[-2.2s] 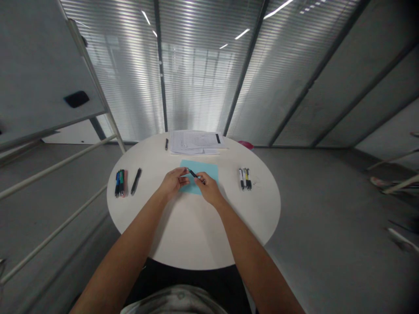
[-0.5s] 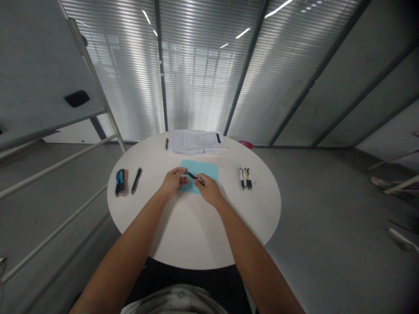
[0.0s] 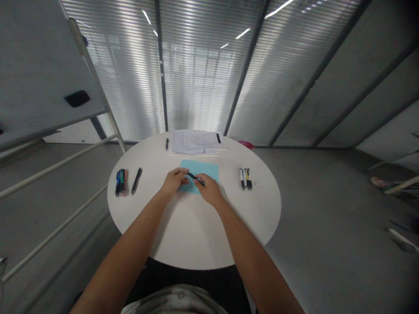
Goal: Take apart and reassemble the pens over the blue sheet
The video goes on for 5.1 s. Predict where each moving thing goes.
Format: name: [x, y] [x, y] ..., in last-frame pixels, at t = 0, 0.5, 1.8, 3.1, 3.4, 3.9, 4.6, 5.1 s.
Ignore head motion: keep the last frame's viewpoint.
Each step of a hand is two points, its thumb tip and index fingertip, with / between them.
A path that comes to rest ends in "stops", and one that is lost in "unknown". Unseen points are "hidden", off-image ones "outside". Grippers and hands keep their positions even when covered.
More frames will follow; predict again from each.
right hand: [196, 181]/[195, 178] [195, 181]/[195, 178] [199, 179]/[197, 180] [196, 180]/[197, 177] [196, 179]/[196, 178] [195, 179]/[197, 179] [201, 173]/[199, 178] [208, 169]/[206, 173]

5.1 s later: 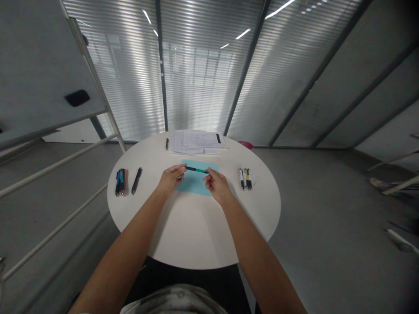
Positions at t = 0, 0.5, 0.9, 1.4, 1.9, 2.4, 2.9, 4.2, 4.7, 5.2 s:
green pen with black grip: [198, 170] [206, 169] [216, 172] [216, 173] [219, 174] [220, 177] [217, 177] [227, 173] [223, 177] [225, 176]
left hand: [185, 169]/[186, 166] [191, 174]/[192, 169] [187, 177]/[191, 174] [185, 182]/[189, 180] stops
right hand: [209, 168]/[207, 172] [223, 165]/[211, 166] [232, 166]/[224, 170] [234, 165]/[225, 171] [236, 165]/[228, 172] [228, 162]/[216, 170] [208, 177]/[206, 176] [220, 174]/[222, 164] [236, 164]/[226, 174] [236, 163]/[225, 165]

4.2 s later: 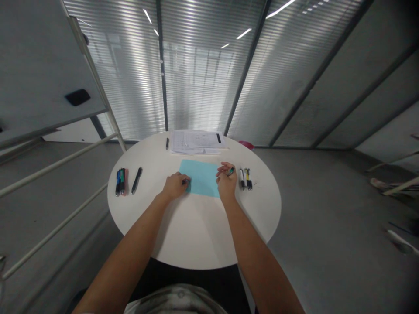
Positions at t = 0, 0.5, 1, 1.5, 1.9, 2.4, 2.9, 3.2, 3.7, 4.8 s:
green pen with black grip: [228, 174] [224, 177] [225, 176] [234, 172] [235, 175] [236, 175] [236, 176] [237, 178] [239, 182] [239, 182]
left hand: [186, 182]/[189, 180] [186, 182]/[189, 180] [185, 183]/[189, 181] [185, 182]/[189, 180] [185, 182]/[189, 180] [185, 182]/[189, 180] [185, 182]/[189, 180] [185, 182]/[189, 180] [171, 174]/[169, 171] [160, 174]/[152, 173]
right hand: [221, 174]/[222, 164] [236, 165]/[226, 174] [236, 163]/[226, 165] [233, 174]/[232, 167] [234, 181]/[230, 175] [236, 181]/[233, 176] [237, 179]/[236, 175] [224, 174]/[222, 169] [206, 185]/[202, 184] [208, 185]/[203, 184]

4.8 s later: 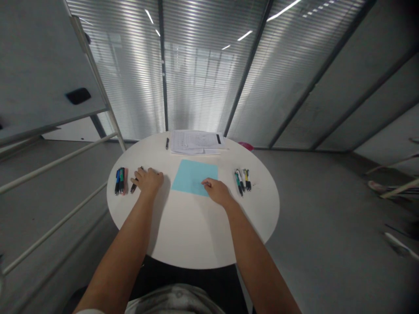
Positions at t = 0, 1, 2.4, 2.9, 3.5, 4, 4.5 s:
black pen: [136, 180] [179, 177] [199, 171] stops
left hand: [159, 173]/[152, 172] [184, 176]/[191, 169] [184, 168]/[184, 169] stops
right hand: [206, 185]/[202, 185] [209, 174]/[206, 176] [217, 167]/[217, 178] [218, 168]/[218, 177] [216, 167]/[215, 176] stops

